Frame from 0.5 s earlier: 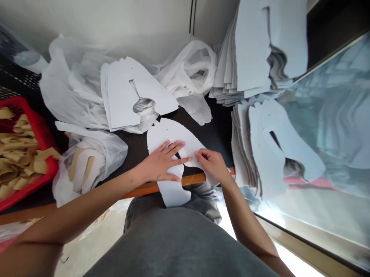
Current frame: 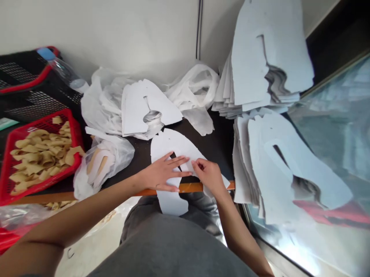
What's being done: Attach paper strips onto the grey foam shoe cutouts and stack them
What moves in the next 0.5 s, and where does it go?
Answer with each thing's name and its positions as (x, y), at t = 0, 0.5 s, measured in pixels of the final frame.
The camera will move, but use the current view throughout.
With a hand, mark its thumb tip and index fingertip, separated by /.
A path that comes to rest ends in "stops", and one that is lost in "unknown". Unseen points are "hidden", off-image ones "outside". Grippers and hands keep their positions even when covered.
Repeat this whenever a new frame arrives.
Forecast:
left hand: (180, 192)/(193, 174) (186, 182)/(191, 167)

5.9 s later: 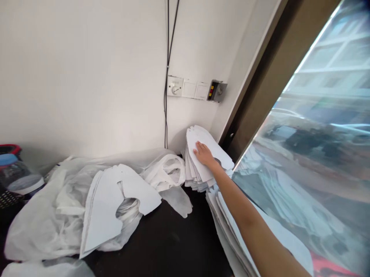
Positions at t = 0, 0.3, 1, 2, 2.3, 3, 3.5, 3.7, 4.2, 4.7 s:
grey foam shoe cutout: (124, 192) (124, 192) (118, 196) (145, 253) (150, 259) (161, 265) outside stops
white U-shaped paper strip: hidden hidden hidden hidden hidden outside outside outside outside (131, 267)
tan backing paper: hidden hidden hidden hidden hidden hidden outside (144, 276) outside hidden
right hand: (193, 150)/(194, 143) (191, 149)/(192, 146) (155, 208)/(145, 205) outside/(162, 272) outside outside outside/(142, 268) outside outside outside

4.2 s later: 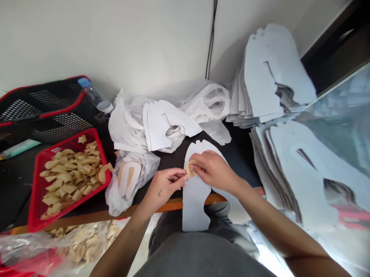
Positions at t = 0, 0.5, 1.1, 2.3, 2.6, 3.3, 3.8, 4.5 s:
white U-shaped paper strip: (189, 169) (182, 156) (185, 152) (186, 161) (186, 163) (184, 166) (178, 169) (174, 164)
tan backing paper: (189, 168) hidden hidden hidden hidden (188, 161) (184, 164) (190, 157)
left hand: (188, 178)/(188, 176) (178, 168)/(181, 162) (187, 171)/(189, 161) (187, 169)/(190, 164) (188, 171)/(191, 168) (183, 169)/(183, 168) (175, 167)/(177, 163) (166, 169)/(166, 168)
right hand: (193, 166)/(193, 169) (190, 166)/(188, 164) (192, 165)/(188, 164) (192, 166)/(189, 167) (192, 168)/(189, 171) (185, 172)/(183, 175) (182, 168)/(186, 168) (196, 150)/(197, 159)

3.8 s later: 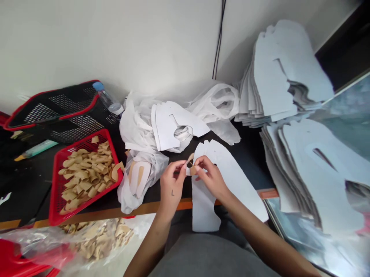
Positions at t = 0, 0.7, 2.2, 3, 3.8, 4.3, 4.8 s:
white U-shaped paper strip: (188, 168) (184, 164) (127, 208) (219, 172) (225, 177) (222, 168) (223, 167)
tan backing paper: (193, 164) (199, 157) (121, 152) (124, 152) stops
left hand: (186, 166)/(187, 162) (176, 168)/(176, 167) (105, 220)/(107, 216) (190, 196)/(186, 175) (225, 172)/(224, 168) (212, 167)/(209, 175) (213, 165)/(213, 172)
right hand: (192, 167)/(195, 168) (206, 149)/(207, 159) (109, 164)/(108, 165) (227, 173)/(231, 181) (233, 177)/(234, 186) (236, 168)/(237, 176) (231, 164)/(231, 169)

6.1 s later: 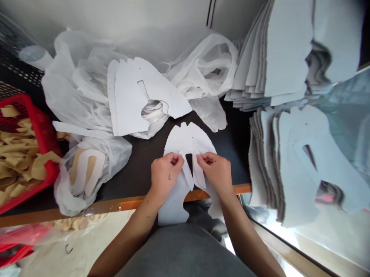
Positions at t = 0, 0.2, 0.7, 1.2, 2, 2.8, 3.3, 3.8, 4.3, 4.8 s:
grey foam shoe cutout: (190, 145) (190, 145) (190, 145) (190, 145) (190, 145) (190, 145) (191, 143) (192, 142) (185, 149) (182, 150)
white U-shaped paper strip: (191, 158) (191, 159) (191, 159) (192, 158) (191, 159) (194, 158) (195, 158) (196, 159) (183, 164) (181, 171)
left hand: (181, 156)/(180, 166) (181, 156)/(178, 165) (183, 153)/(175, 163) (182, 153)/(177, 165) (181, 153)/(177, 162) (182, 169)/(188, 150) (184, 168)/(192, 149) (184, 167)/(197, 148) (172, 163)/(182, 147) (173, 184)/(171, 156)
right hand: (197, 155)/(199, 164) (197, 156)/(199, 165) (197, 155)/(200, 164) (198, 154)/(200, 164) (197, 155)/(200, 164) (197, 155)/(200, 164) (198, 155)/(200, 164) (198, 154)/(202, 166) (203, 183)/(206, 180) (197, 186)/(194, 186)

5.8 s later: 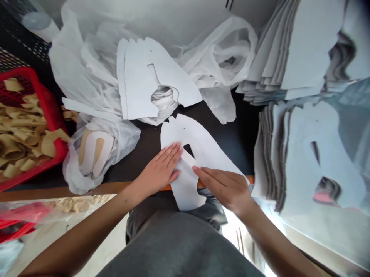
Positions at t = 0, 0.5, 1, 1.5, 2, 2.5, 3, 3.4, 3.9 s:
white U-shaped paper strip: (187, 156) (191, 159) (194, 159) (197, 158) (200, 156) stops
left hand: (179, 169)/(183, 149) (179, 169)/(183, 150) (178, 170)/(192, 156) (180, 171)/(190, 156) (175, 172)/(197, 166) (175, 172)/(194, 168) (175, 176)/(195, 173) (182, 174)/(200, 172) (180, 176)/(200, 170)
right hand: (206, 177)/(194, 171) (204, 182)/(197, 176) (204, 181)/(199, 174) (203, 179)/(197, 173) (197, 192)/(190, 183) (196, 192)/(190, 184) (199, 190)/(193, 185) stops

